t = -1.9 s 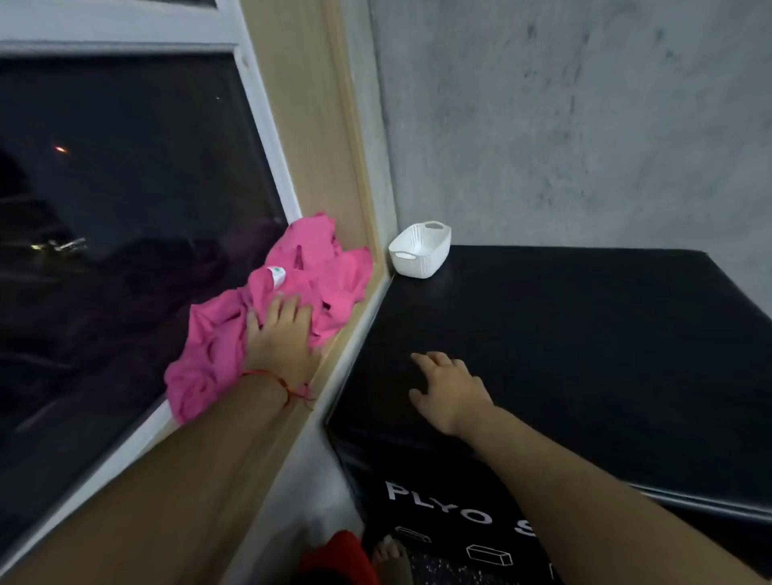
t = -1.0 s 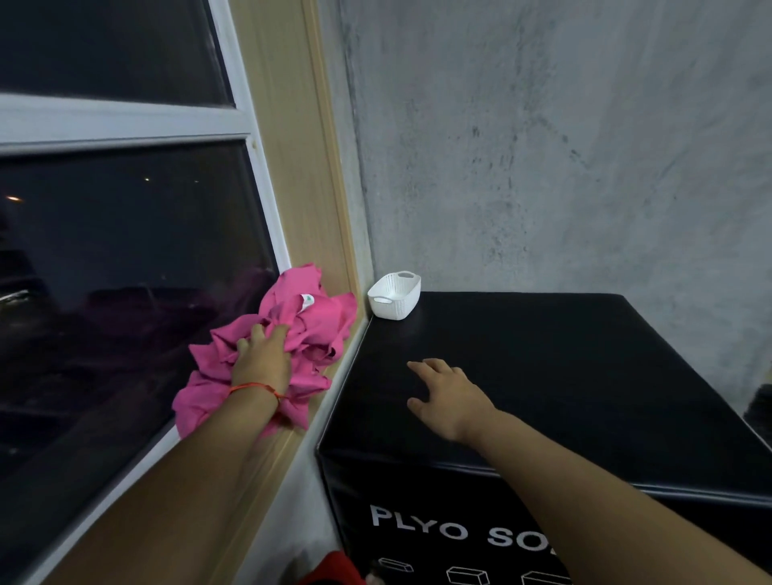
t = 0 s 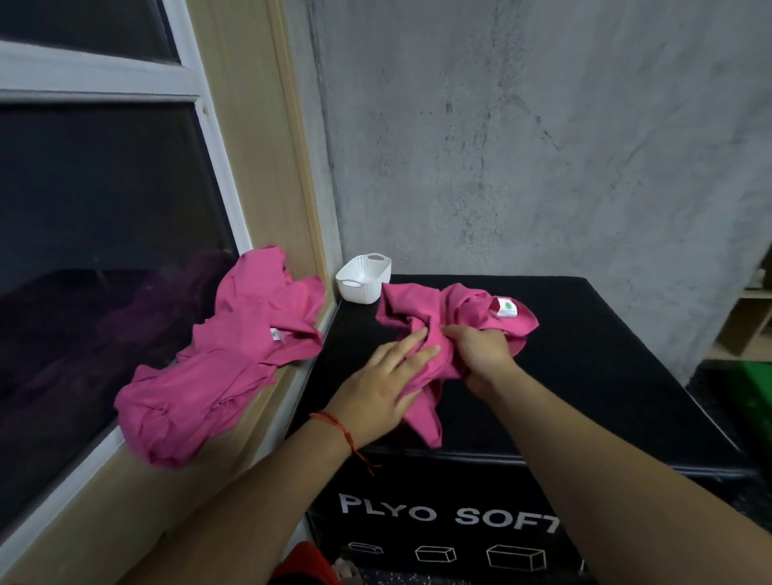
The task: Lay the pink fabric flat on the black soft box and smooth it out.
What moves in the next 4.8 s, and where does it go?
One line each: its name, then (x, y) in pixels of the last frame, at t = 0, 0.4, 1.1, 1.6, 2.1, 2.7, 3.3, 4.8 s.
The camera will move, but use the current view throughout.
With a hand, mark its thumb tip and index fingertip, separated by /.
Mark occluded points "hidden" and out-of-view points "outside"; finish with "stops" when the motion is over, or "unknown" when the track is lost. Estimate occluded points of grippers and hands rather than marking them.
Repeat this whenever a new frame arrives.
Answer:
pink fabric sheet: (444, 332) (458, 333) (460, 351) (464, 364) (459, 370) (462, 375) (471, 378) (503, 365)
left hand: (415, 392)/(434, 346) (407, 370)/(410, 333) (436, 381)/(421, 359) (397, 360)/(398, 367) (401, 389)/(373, 365) (405, 399)/(396, 399) (402, 391)/(403, 376) (504, 367)/(458, 339)
right hand: (438, 336)/(441, 325) (485, 333)/(486, 329) (487, 376)/(489, 374) (571, 383)/(569, 381) (535, 371)/(553, 352) (532, 382)/(530, 379) (521, 406)/(526, 382) (525, 413)/(524, 369)

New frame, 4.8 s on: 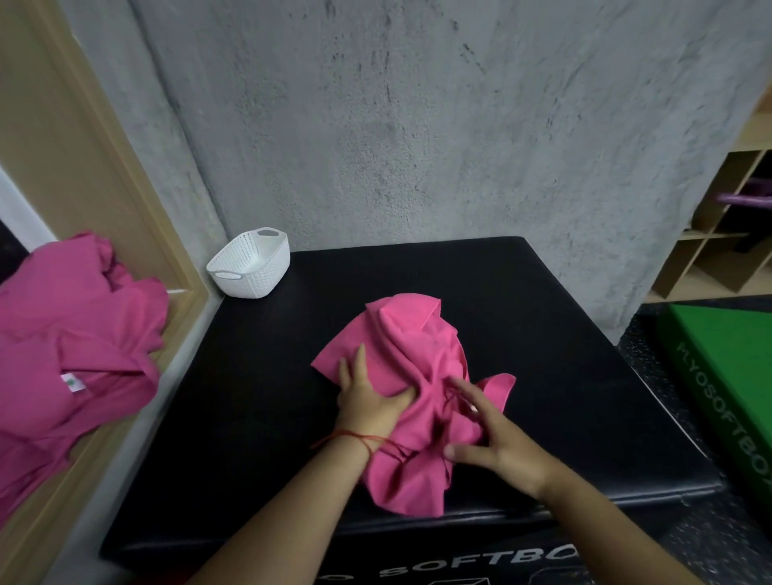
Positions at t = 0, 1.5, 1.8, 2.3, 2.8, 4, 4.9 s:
pink fabric sheet: (416, 386) (456, 333) (454, 341) (457, 342) (444, 325) (416, 331) (413, 340)
left hand: (417, 389)/(360, 347) (395, 335)/(415, 319) (398, 355)/(392, 339) (460, 299)/(441, 257) (412, 207)/(400, 206) (353, 358)/(347, 357) (325, 368)/(339, 386)
right hand: (445, 462)/(444, 390) (508, 412)/(511, 365) (503, 407)/(501, 374) (483, 405)/(493, 374) (483, 410)/(491, 377) (494, 401)/(495, 378) (456, 431)/(448, 405)

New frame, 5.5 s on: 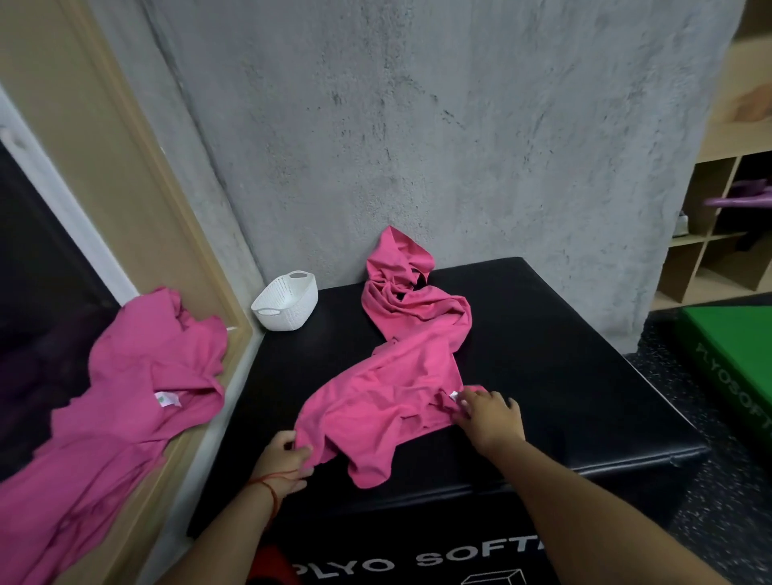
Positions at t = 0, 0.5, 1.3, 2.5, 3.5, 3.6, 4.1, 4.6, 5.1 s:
pink fabric sheet: (404, 368) (436, 383) (443, 399) (454, 413) (419, 424) (419, 428) (412, 426) (418, 400) (415, 372)
left hand: (307, 447)/(306, 443) (257, 427)/(267, 424) (351, 405)/(354, 406) (445, 338)/(441, 324) (283, 417)/(279, 428) (280, 439)/(275, 448) (340, 384)/(331, 368) (394, 323)/(384, 303) (393, 275)/(396, 283)
right hand: (455, 413)/(458, 402) (561, 371)/(558, 387) (592, 416)/(579, 400) (503, 402)/(499, 389) (573, 401)/(568, 402) (594, 408)/(592, 411) (468, 382)/(465, 367) (471, 389)/(470, 374) (473, 391)/(471, 376)

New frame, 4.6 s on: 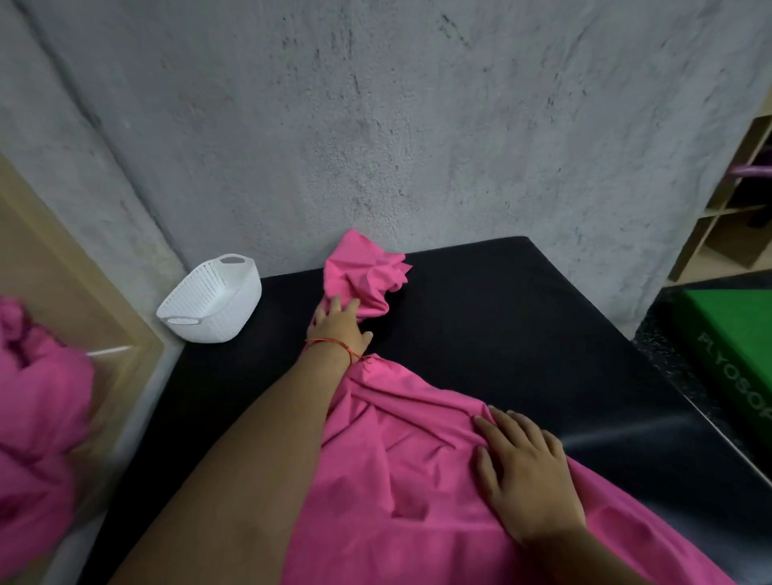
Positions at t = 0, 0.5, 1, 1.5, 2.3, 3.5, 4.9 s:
pink fabric sheet: (404, 458) (401, 419) (392, 433) (378, 455) (408, 476) outside (385, 491)
left hand: (369, 338)/(355, 307) (368, 269)/(372, 279) (338, 356)/(333, 370) (281, 399)/(269, 389) (320, 469)/(291, 442) outside (363, 451)/(326, 397)
right hand: (484, 452)/(480, 422) (486, 453)/(480, 423) (488, 447)/(485, 416) (492, 445)/(494, 414) (579, 467)/(586, 462) (672, 503)/(701, 516) (455, 384)/(456, 369)

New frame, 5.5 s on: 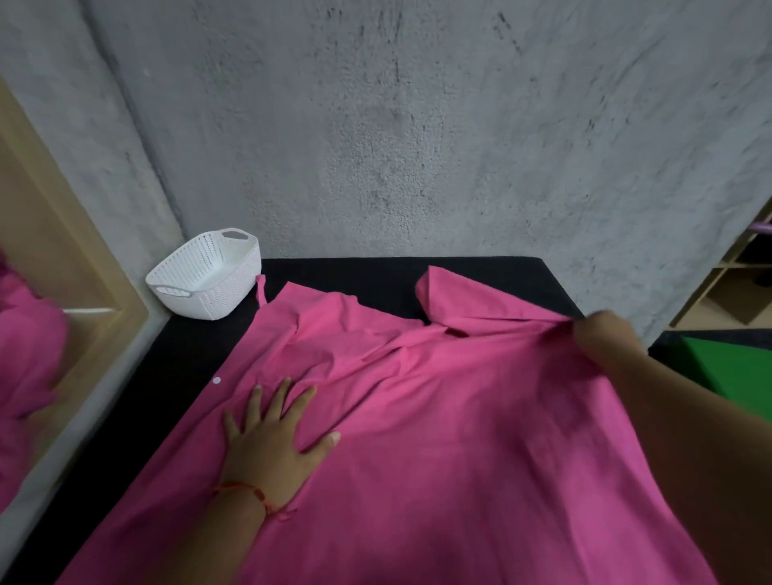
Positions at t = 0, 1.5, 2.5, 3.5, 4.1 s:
pink fabric sheet: (416, 446) (409, 428) (408, 409) (413, 426) (408, 412)
small white plastic basket: (206, 275) (206, 275) (206, 275) (206, 275) (197, 260)
left hand: (335, 434)/(311, 382) (322, 314)/(316, 317) (385, 349)/(371, 323) (313, 340)/(304, 329) (206, 280)/(193, 281)
right hand: (583, 326)/(584, 332) (484, 367)/(490, 342) (486, 366)/(490, 343) (544, 396)/(545, 360) (542, 393)/(542, 360)

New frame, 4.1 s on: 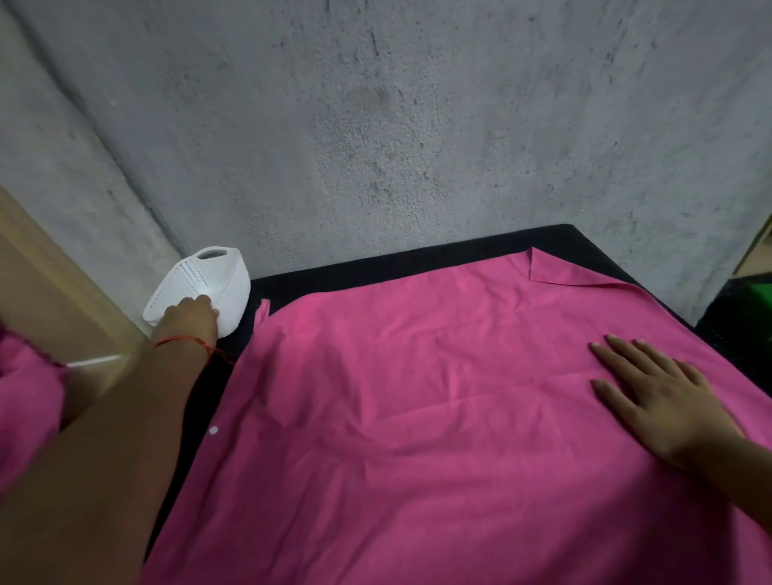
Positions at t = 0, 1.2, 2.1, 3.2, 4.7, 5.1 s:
pink fabric sheet: (446, 422) (452, 422) (444, 400) (434, 389) (437, 383) (443, 392)
left hand: (211, 309)/(198, 313) (262, 307)/(243, 287) (333, 335)/(310, 317) (322, 315)/(288, 300) (352, 319)/(335, 304) (373, 337)/(352, 310)
right hand: (602, 383)/(595, 343) (602, 380)/(597, 342) (559, 281)/(572, 264) (552, 275)/(570, 254) (523, 271)/(544, 251) (482, 346)/(486, 313)

